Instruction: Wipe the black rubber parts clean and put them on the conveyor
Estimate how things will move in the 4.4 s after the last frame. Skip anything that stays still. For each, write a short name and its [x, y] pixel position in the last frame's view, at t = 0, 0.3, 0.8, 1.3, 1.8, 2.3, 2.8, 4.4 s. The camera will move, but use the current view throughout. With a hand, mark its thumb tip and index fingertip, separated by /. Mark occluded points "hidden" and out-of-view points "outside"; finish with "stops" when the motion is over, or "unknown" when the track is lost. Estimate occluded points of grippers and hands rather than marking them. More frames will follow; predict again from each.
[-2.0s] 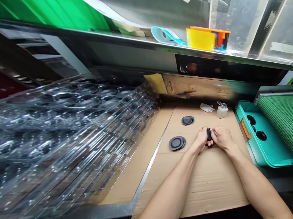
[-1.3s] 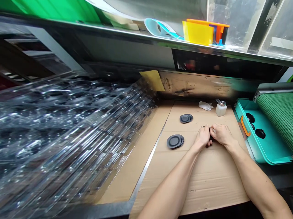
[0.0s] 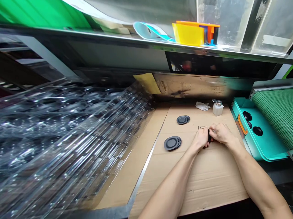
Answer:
round black rubber part: [209, 136] [210, 138] [209, 137] [202, 129] [199, 128] [201, 125] [203, 125] [188, 118]
white cloth-wrapped stick: hidden hidden hidden [221, 122] [225, 123] [223, 119] [222, 122] [233, 131]
left hand: [208, 126]/[212, 139] [209, 126]/[213, 140] [208, 127]/[212, 139] [199, 125]/[208, 126] [196, 124]/[204, 123] [209, 127]/[196, 117] [210, 128]/[203, 119] [190, 124]/[191, 115]
right hand: [212, 130]/[212, 134] [212, 131]/[213, 136] [212, 131]/[212, 135] [221, 123]/[219, 123] [224, 123]/[224, 122] [222, 122]/[222, 117] [221, 123]/[220, 120] [217, 126]/[216, 128]

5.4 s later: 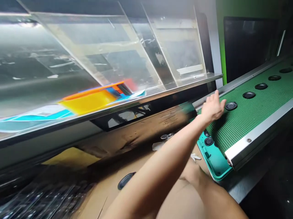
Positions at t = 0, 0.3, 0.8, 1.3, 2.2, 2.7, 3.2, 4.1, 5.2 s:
round black rubber part: [231, 106] [224, 102] [158, 174] [156, 177] [159, 171] [161, 172] [160, 175] [158, 171] [165, 178]
cream half-round sponge: hidden hidden [166, 160] [146, 178] [150, 182] [155, 182] [153, 175] [167, 165] hidden
white cloth-wrapped stick: [195, 158] [195, 158] [195, 158] [195, 158] [195, 158] [195, 158] [195, 158] [195, 158] [163, 169]
left hand: [226, 103]/[221, 97] [231, 103]/[224, 102] [149, 170]/[158, 165] [152, 168]/[158, 163] [151, 166]/[159, 163] [152, 167]/[161, 165] [155, 167]/[161, 164] [148, 171]/[155, 164] [154, 170]/[169, 172]

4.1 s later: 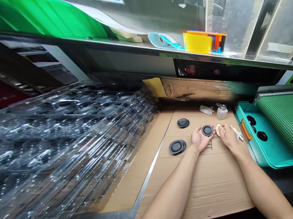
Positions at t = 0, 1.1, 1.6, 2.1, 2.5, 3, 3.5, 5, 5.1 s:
round black rubber part: [207, 130] [212, 138] [213, 139] [213, 139] [214, 141] [215, 142] [214, 140] [208, 130] [207, 129]
cream half-round sponge: [219, 130] hidden hidden hidden hidden hidden hidden [206, 134] [210, 129]
white cloth-wrapped stick: [238, 134] [215, 131] [215, 131] [215, 131] [217, 131] [216, 131] [216, 130] [235, 136] [235, 136]
left hand: [202, 126]/[209, 124] [208, 128]/[217, 136] [209, 128]/[217, 137] [212, 128]/[218, 140] [215, 129]/[218, 141] [215, 129]/[219, 141] [215, 129]/[219, 141] [203, 126]/[209, 123] [204, 125]/[210, 123]
right hand: [221, 126]/[222, 128] [216, 133]/[215, 136] [216, 135]/[215, 138] [217, 134]/[215, 136] [218, 136]/[218, 139] [218, 135]/[217, 138] [218, 136]/[217, 139] [209, 136]/[207, 131] [209, 136]/[208, 130]

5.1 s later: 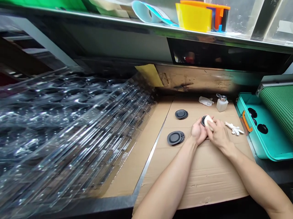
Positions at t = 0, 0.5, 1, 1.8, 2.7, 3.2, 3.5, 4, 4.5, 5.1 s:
round black rubber part: [205, 121] [207, 122] [208, 124] [206, 121] [205, 121] [206, 123] [208, 128] [198, 122] [207, 126] [202, 125]
cream half-round sponge: [208, 121] [210, 121] [210, 118] [214, 126] [215, 129] [215, 129] hidden hidden hidden hidden
white cloth-wrapped stick: [235, 129] [235, 129] [235, 129] [235, 129] [225, 120] [221, 117] [211, 123] [210, 126] [211, 124] [215, 126]
left hand: [202, 118]/[209, 115] [205, 119]/[211, 115] [205, 120]/[211, 117] [212, 123]/[203, 111] [214, 125]/[206, 115] [214, 123]/[211, 119] [207, 119]/[212, 123] [191, 113]/[205, 117] [198, 117]/[213, 120] [195, 119]/[208, 120]
right hand: [208, 128]/[206, 122] [208, 128]/[207, 122] [209, 128]/[208, 122] [210, 131]/[211, 128] [223, 122]/[222, 123] [221, 118]/[220, 120] [212, 124]/[210, 123] [212, 127]/[210, 127] [210, 127]/[208, 125] [216, 126]/[215, 129]

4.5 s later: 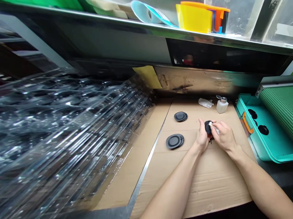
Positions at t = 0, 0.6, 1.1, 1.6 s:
white cloth-wrapped stick: [213, 126] [217, 127] [235, 130] [235, 130]
left hand: [199, 118]/[214, 121] [196, 120]/[209, 122] [199, 119]/[209, 120] [221, 131]/[208, 115]
right hand: [212, 128]/[209, 126] [218, 127]/[216, 130] [213, 132]/[213, 128] [217, 132]/[215, 130]

